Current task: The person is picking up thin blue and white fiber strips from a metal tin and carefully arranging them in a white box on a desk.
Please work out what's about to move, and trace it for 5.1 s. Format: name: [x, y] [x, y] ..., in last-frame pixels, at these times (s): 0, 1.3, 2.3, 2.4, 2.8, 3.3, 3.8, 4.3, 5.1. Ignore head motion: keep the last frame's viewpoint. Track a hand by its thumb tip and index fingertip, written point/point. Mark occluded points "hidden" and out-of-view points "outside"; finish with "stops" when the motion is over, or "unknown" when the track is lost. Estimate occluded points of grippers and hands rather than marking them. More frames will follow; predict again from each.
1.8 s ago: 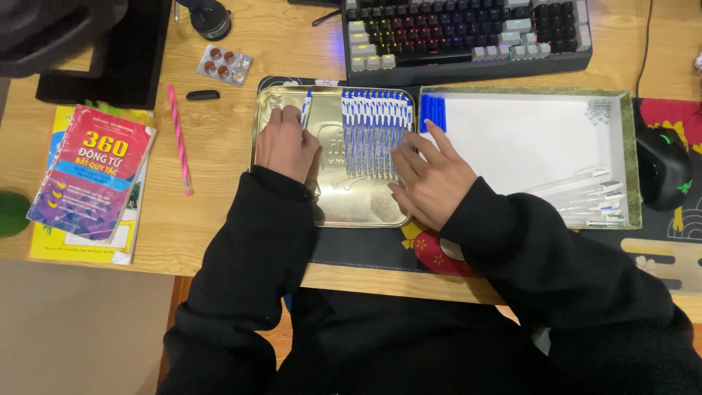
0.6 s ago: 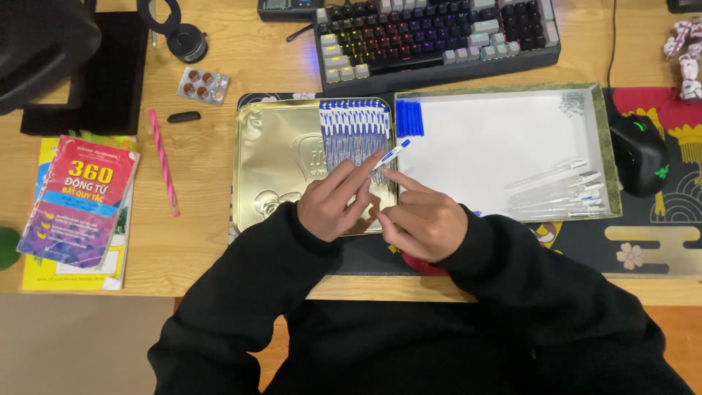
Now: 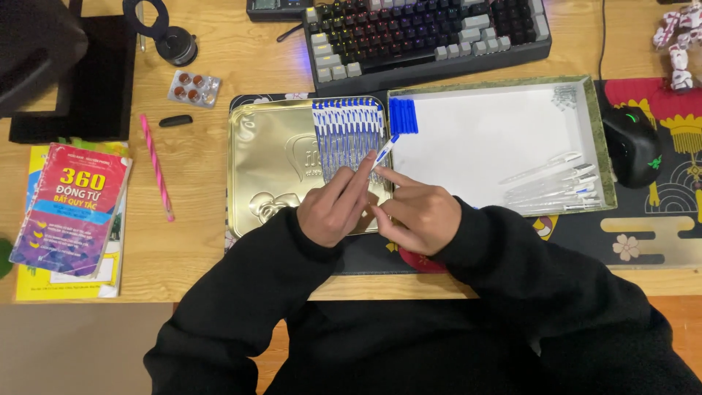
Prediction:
clear pen barrel with white clip: [374, 165] [368, 173] [375, 180] stops
blue pen plunger: [394, 139] [462, 117] [430, 114] [426, 117] [414, 118] [407, 116] [406, 117] [411, 117] [412, 118]
left hand: [362, 184]/[376, 156] [354, 182]/[366, 166] [365, 184]/[382, 172] stops
right hand: [372, 210]/[384, 218] [474, 87]/[486, 130] [433, 135]/[443, 116] [432, 139]/[435, 121] [427, 133]/[422, 122] [415, 132]/[414, 119] [410, 134]/[411, 118] [418, 138]/[417, 121] [420, 135]/[420, 122]

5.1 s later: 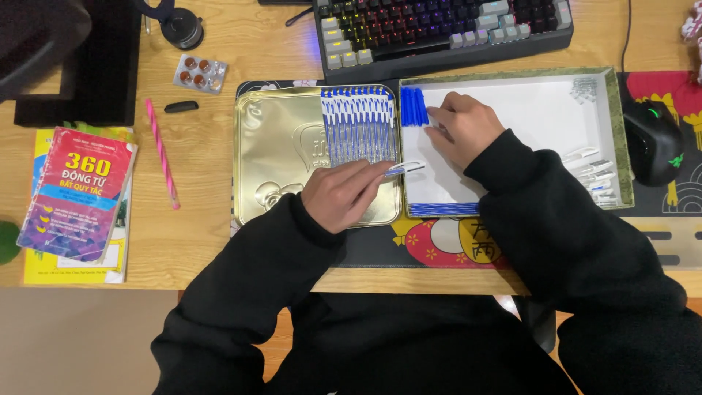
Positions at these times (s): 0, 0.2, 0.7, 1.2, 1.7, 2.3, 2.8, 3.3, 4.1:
clear pen barrel with white clip: [387, 172] [387, 171] [388, 170] [387, 170] [387, 170] [385, 168] [385, 165] [374, 147] [367, 138]
thin blue ink refill: hidden hidden hidden hidden hidden hidden hidden [440, 148] [438, 184]
left hand: [380, 176]/[394, 167] [381, 176]/[394, 166] [383, 174]/[393, 164] [383, 175]/[394, 164] [383, 175]/[394, 165] [380, 173]/[391, 163] [377, 168]/[387, 164] [361, 153]/[371, 149] [354, 143]/[362, 132]
right hand: [432, 126]/[431, 112] [432, 127]/[432, 113] [431, 127]/[430, 115] [429, 128]/[428, 115] [429, 125]/[433, 107] [436, 125]/[434, 113] [418, 173]/[414, 162] [443, 151]/[437, 147] [441, 186]/[437, 178]

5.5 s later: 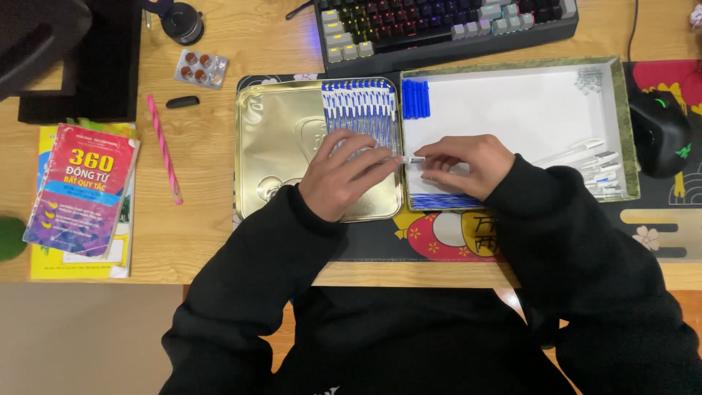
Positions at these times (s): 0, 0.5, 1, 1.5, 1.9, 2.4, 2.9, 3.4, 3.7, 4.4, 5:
clear pen barrel with white clip: [388, 160] [386, 161] [390, 161] [413, 178] [448, 164] [549, 148] [554, 159] hidden hidden hidden hidden
clear pen barrel with white clip: hidden hidden hidden hidden hidden hidden hidden [330, 124] [330, 124] [324, 118] [306, 117]
blue pen plunger: hidden hidden hidden hidden hidden hidden hidden hidden hidden [322, 89] [307, 90]
left hand: [387, 159]/[396, 161] [373, 157]/[393, 157] [380, 158]/[396, 158] [395, 185]/[410, 177] [397, 186]/[410, 176] [387, 178]/[403, 170] [385, 177]/[401, 169] [357, 150]/[371, 136] [334, 138]/[339, 120] [335, 140]/[330, 117] [310, 144]/[299, 128]
right hand: [428, 174]/[420, 153] [501, 117]/[504, 101] [612, 68]/[618, 54] [440, 193]/[431, 179] [469, 163]/[461, 154] [562, 139]/[560, 127] [568, 137]/[564, 134] [571, 125]/[573, 119] [587, 117]/[591, 136] [598, 105]/[604, 117] [589, 113]/[601, 109]

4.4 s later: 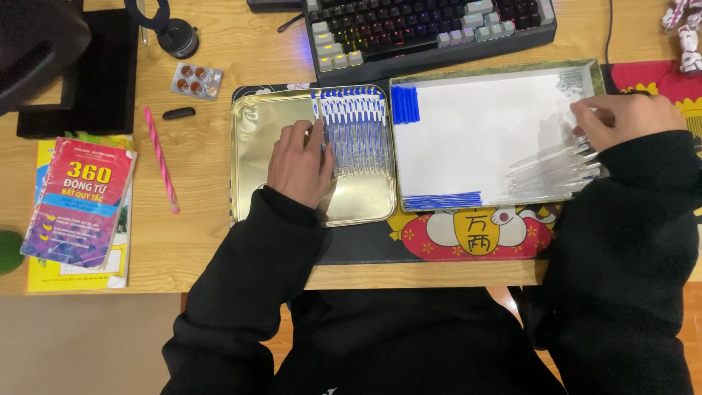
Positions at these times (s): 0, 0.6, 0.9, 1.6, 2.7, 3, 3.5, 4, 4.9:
clear pen barrel with white clip: [316, 124] [299, 124] [291, 127] [304, 110] [379, 162] [380, 159] [379, 159] [381, 182] [365, 159]
blue pen plunger: [314, 97] [300, 98] [286, 102] [311, 75] [406, 138] [406, 135] [402, 132] [416, 126] [434, 118]
left hand: [328, 145]/[322, 123] [303, 151]/[293, 135] [296, 149]/[284, 115] [303, 127]/[301, 92] [370, 174]/[385, 144] [372, 173]/[390, 140] [371, 176]/[383, 142] [375, 186]/[392, 165] [354, 168]/[375, 153]
right hand: [579, 105]/[586, 117] [571, 113]/[583, 109] [576, 107]/[587, 104] [572, 104]/[578, 107] [385, 212]/[374, 204] [380, 211]/[371, 203] [375, 210]/[368, 211] [419, 155]/[432, 200] [441, 134]/[439, 116]

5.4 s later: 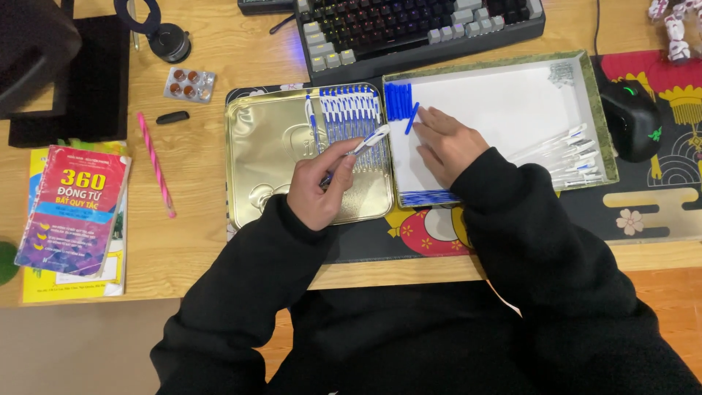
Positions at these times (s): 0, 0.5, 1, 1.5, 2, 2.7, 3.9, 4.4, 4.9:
clear pen barrel with white clip: [358, 149] [356, 153] [358, 159] [363, 160] [364, 161] [362, 165] [352, 140] stops
blue pen plunger: [411, 118] [409, 117] [406, 111] [408, 101] stops
thin blue ink refill: hidden hidden hidden hidden hidden hidden [434, 139] [428, 168] [416, 185]
left hand: [348, 160]/[365, 143] [349, 161]/[366, 146] [353, 164]/[371, 148] [355, 167]/[374, 150] [357, 167]/[376, 150] [361, 168]/[378, 150] [344, 145]/[355, 128] stops
right hand: [420, 149]/[416, 127] [399, 146]/[412, 106] [411, 130]/[408, 101] [415, 117]/[416, 104] [412, 121]/[410, 106] [415, 116]/[417, 103] [442, 139]/[440, 135] [423, 171]/[426, 161] [405, 185]/[408, 179]

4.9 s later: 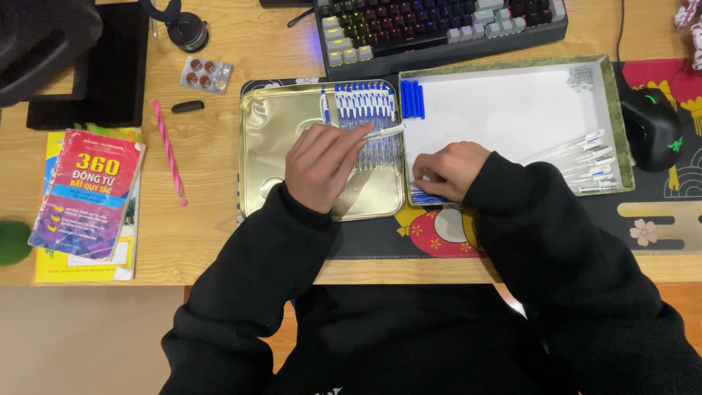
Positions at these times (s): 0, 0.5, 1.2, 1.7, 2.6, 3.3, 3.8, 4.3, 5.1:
clear pen barrel with white clip: [367, 136] [371, 139] [385, 159] [382, 161] [382, 161] [383, 163] [395, 172] [399, 170] [462, 136]
thin blue ink refill: [430, 185] [430, 195] [447, 185] stops
left hand: [362, 142]/[372, 125] [363, 142]/[373, 129] [375, 161]/[389, 151] [379, 160]/[393, 159] [370, 154]/[390, 154] [371, 155]/[392, 155] [386, 175]/[398, 160] [393, 178]/[401, 161] [383, 167]/[388, 156]
right hand: [417, 185]/[420, 179] [416, 191]/[416, 187] [416, 164]/[407, 151] [414, 165]/[406, 154] [594, 62]/[600, 57] [618, 49]/[626, 51] [450, 150]/[443, 143] [421, 170]/[406, 159] [497, 135]/[483, 120]

